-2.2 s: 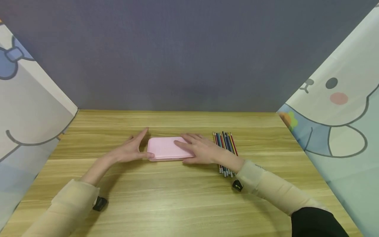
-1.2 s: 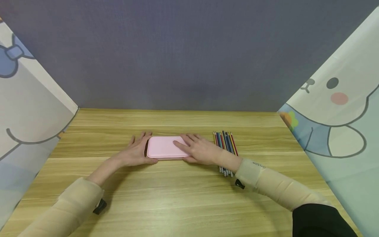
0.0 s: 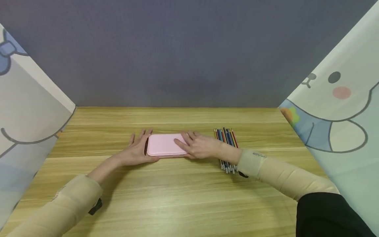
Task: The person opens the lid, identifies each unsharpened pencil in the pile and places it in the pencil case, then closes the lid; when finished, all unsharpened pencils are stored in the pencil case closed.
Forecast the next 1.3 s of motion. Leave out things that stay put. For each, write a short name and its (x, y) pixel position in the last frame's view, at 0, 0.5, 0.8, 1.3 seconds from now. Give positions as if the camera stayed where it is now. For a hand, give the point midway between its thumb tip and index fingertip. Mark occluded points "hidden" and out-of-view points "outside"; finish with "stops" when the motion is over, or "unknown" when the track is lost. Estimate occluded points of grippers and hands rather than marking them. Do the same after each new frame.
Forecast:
right hand: (179, 150) (178, 148) (178, 144) (180, 132)

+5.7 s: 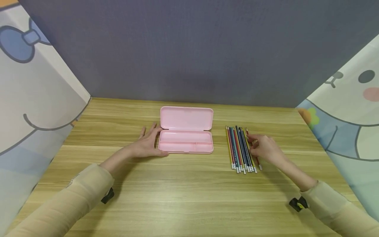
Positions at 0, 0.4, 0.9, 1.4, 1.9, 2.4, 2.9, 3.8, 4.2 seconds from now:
yellow unsharpened pencil: (249, 149) (249, 150) (250, 150) (250, 149) (251, 150) (252, 146) (244, 133) (203, 119) (188, 123)
right hand: (252, 144) (252, 143) (251, 144) (251, 143) (251, 144) (254, 139) (245, 127) (202, 117) (187, 122)

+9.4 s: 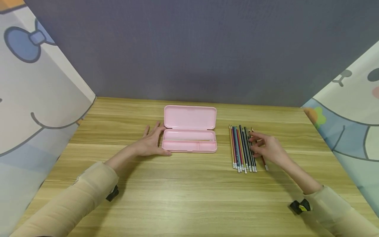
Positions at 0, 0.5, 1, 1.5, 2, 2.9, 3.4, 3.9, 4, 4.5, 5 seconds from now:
black unsharpened pencil: (249, 149) (249, 149) (249, 149) (249, 149) (249, 149) (250, 149) (251, 146) (251, 134) (249, 130) (232, 116) (209, 112)
right hand: (254, 142) (252, 142) (253, 142) (250, 145) (250, 146) (252, 147) (253, 143) (253, 130) (251, 126) (232, 112) (209, 111)

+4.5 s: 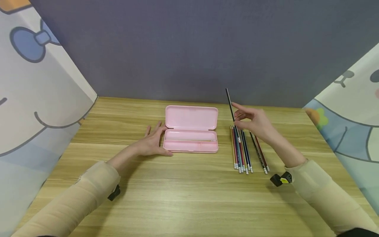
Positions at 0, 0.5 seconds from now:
black unsharpened pencil: (233, 116) (210, 112)
right hand: (234, 113) (210, 111)

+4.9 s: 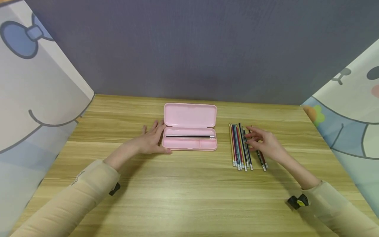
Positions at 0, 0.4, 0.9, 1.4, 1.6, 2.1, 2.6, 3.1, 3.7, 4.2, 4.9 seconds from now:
dark striped unsharpened pencil: (244, 145) (244, 145) (244, 145) (244, 145) (244, 145) (244, 145) (244, 145) (244, 145) (245, 145) (247, 144) (248, 135)
right hand: (250, 135) (248, 136) (248, 138) (245, 140) (245, 140) (244, 140) (246, 141) (246, 141) (247, 140) (247, 140) (249, 131)

